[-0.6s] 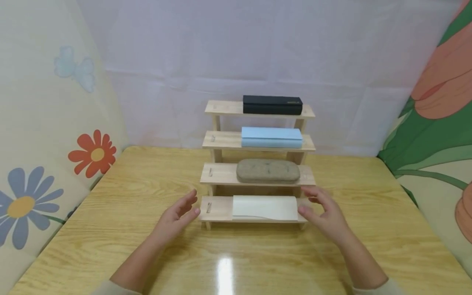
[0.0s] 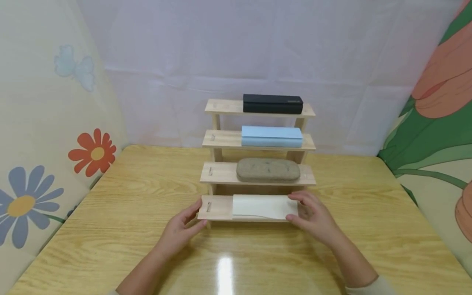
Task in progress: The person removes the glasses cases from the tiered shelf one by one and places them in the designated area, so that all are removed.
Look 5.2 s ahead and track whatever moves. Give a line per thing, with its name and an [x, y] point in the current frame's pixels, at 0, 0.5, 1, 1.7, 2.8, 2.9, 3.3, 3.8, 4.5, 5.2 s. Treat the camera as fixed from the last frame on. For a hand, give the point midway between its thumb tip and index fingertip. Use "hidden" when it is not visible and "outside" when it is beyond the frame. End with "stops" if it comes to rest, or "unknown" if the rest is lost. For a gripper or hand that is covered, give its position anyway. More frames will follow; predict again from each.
white glasses case: [265, 206] [265, 206] [266, 207] [266, 207] [296, 191] [302, 189] [323, 178] [346, 172] [354, 179] [350, 188]
right hand: [272, 206] [267, 206] [260, 207] [257, 208] [292, 195] [297, 192] [317, 182] [339, 176] [345, 183] [341, 191]

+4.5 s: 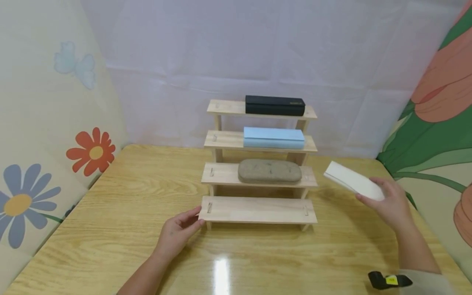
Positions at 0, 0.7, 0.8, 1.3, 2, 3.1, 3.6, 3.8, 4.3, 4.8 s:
white glasses case: [355, 181] [351, 190] [350, 191] [350, 191] [348, 191] [352, 188] [350, 182] stops
right hand: [346, 185] [341, 193] [340, 193] [339, 193] [338, 195] [352, 191] [350, 186] [351, 185] [351, 185] [353, 181]

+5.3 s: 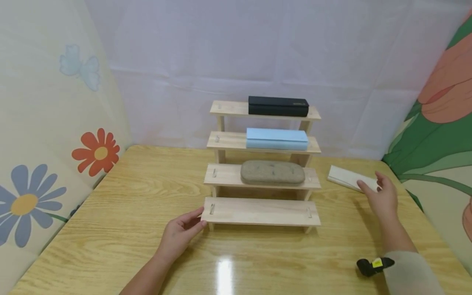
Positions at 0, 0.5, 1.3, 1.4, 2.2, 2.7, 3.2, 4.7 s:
brown oval glasses case: [273, 172] [273, 172] [273, 172] [273, 172] [273, 172] [273, 173] [273, 173] [291, 170]
right hand: [351, 174] [336, 165] [307, 168] [303, 169] [273, 171] [264, 171] [260, 173] [278, 171]

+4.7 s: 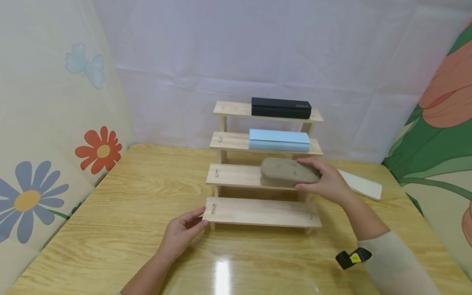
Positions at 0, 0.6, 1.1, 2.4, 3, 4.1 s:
brown oval glasses case: [293, 171] [309, 171] [325, 172] [359, 182] [357, 190] [354, 196]
right hand: [279, 172] [296, 171] [311, 171] [346, 183] [343, 192] [340, 197]

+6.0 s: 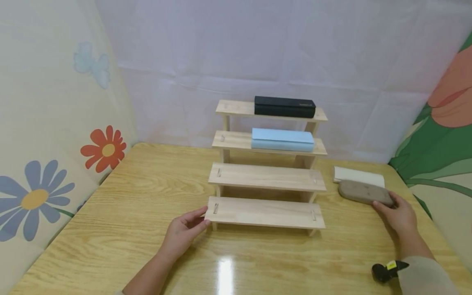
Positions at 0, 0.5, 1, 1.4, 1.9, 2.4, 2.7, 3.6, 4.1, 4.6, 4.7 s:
right hand: [366, 193] [368, 191] [362, 180] [352, 168] [337, 153] [319, 143] [307, 139] [282, 135] [272, 136] [269, 139] [269, 139]

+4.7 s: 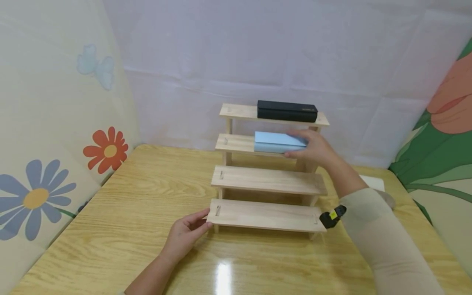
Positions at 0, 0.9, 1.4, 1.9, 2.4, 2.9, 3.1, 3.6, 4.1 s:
light blue glasses case: [285, 143] [287, 144] [299, 145] [312, 145] [329, 147] [342, 151] [347, 153] [360, 158] [370, 165]
right hand: [271, 142] [275, 144] [286, 144] [299, 145] [315, 148] [329, 151] [334, 153] [346, 157] [355, 165]

